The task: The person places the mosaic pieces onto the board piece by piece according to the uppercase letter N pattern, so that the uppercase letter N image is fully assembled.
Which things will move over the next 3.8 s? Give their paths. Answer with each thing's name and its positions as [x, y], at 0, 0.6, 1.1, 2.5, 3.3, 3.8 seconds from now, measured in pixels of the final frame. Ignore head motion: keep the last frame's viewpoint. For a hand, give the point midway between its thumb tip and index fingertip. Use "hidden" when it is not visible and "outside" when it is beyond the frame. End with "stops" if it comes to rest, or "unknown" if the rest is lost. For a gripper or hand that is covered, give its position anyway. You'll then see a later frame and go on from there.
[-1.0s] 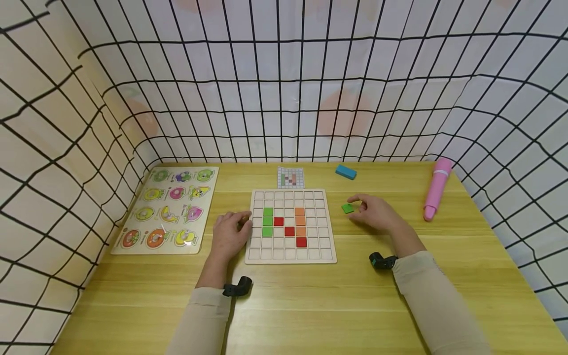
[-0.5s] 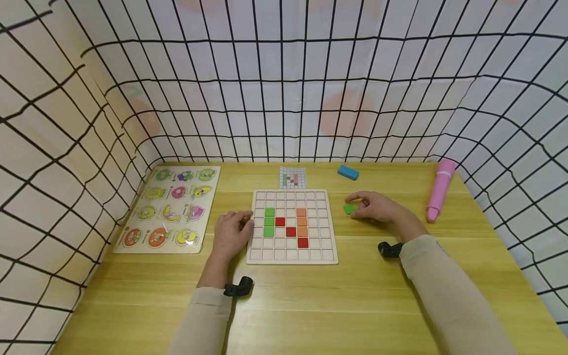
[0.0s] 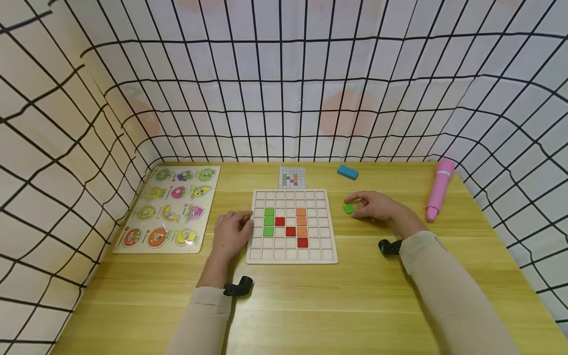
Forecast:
green square mosaic tile: [349, 209] [350, 209] [350, 210] [315, 227] [283, 238] [269, 242]
right hand: [351, 208] [353, 209] [353, 210] [319, 229] [284, 241] [272, 243]

